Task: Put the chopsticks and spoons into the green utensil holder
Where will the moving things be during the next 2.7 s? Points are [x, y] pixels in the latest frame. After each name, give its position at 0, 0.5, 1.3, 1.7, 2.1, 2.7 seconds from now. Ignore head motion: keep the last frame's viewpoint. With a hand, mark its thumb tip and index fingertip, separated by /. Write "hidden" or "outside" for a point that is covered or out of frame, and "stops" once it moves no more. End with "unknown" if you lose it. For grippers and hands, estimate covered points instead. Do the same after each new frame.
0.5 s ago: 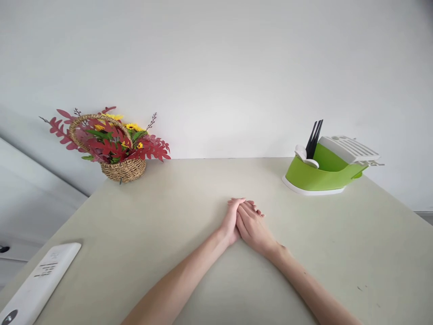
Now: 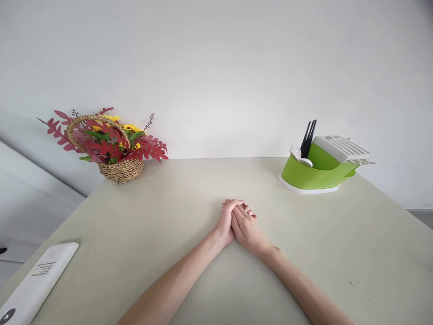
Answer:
left hand: [245, 201]/[243, 207] [245, 201]/[244, 207] [245, 202]/[244, 207] [245, 201]/[243, 206] [245, 200]/[244, 206] [244, 195]/[251, 197]
right hand: [234, 216]/[222, 208] [235, 215]/[225, 216] [234, 215]/[225, 217] [234, 215]/[225, 217] [234, 215]/[225, 216] [240, 208]/[230, 201]

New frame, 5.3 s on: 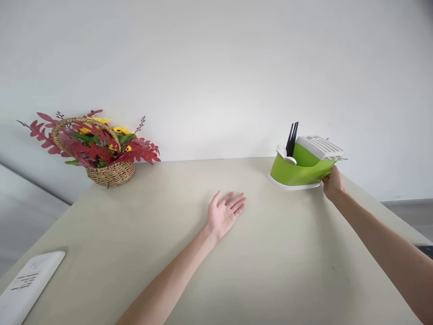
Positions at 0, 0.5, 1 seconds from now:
green utensil holder with chopsticks and spoons: [303, 166] [283, 173] [250, 186]
left hand: [223, 191]/[232, 193] [230, 191]/[237, 193] [244, 204]/[217, 183]

